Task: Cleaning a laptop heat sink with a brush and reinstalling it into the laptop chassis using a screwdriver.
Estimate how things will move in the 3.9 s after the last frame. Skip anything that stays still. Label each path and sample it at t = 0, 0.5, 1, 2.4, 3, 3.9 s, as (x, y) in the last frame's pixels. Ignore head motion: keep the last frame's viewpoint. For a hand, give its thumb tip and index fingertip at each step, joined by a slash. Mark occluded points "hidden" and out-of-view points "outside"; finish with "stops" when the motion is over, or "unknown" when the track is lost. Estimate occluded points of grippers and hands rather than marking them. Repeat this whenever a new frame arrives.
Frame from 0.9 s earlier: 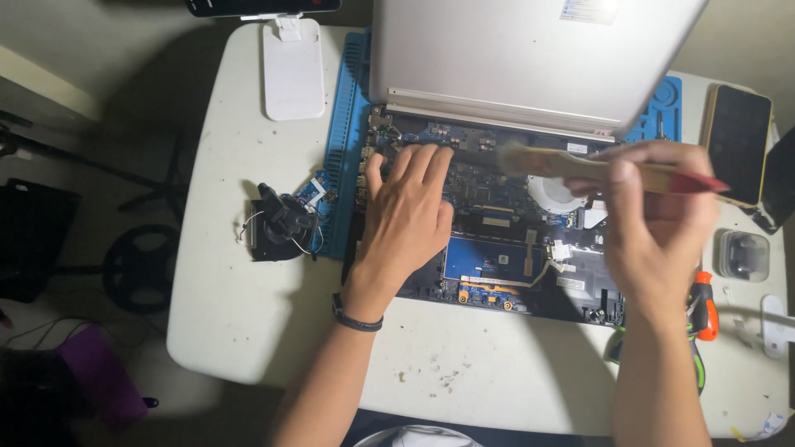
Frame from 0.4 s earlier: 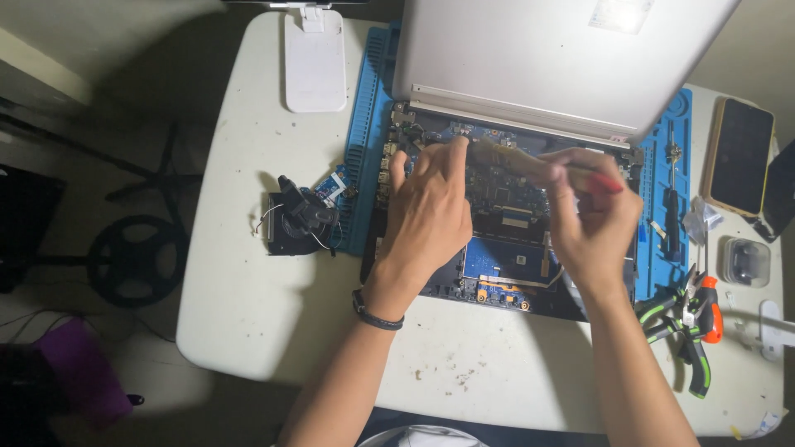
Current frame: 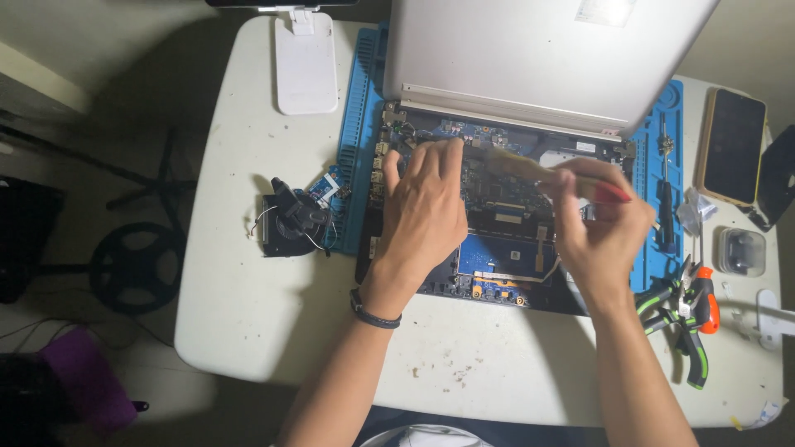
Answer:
wooden paintbrush with red-tipped handle: (555, 178) (591, 149) (477, 137) (682, 156) (629, 141) (606, 210)
left hand: (448, 187)/(458, 144) (460, 199)/(461, 164) (487, 230)/(467, 171) (488, 209)/(482, 157) (490, 209)/(476, 155) (471, 202)/(479, 164)
right hand: (563, 172)/(561, 170) (601, 139)/(592, 148) (481, 117)/(478, 133) (707, 147)/(693, 152) (660, 132)/(659, 137) (623, 239)/(594, 220)

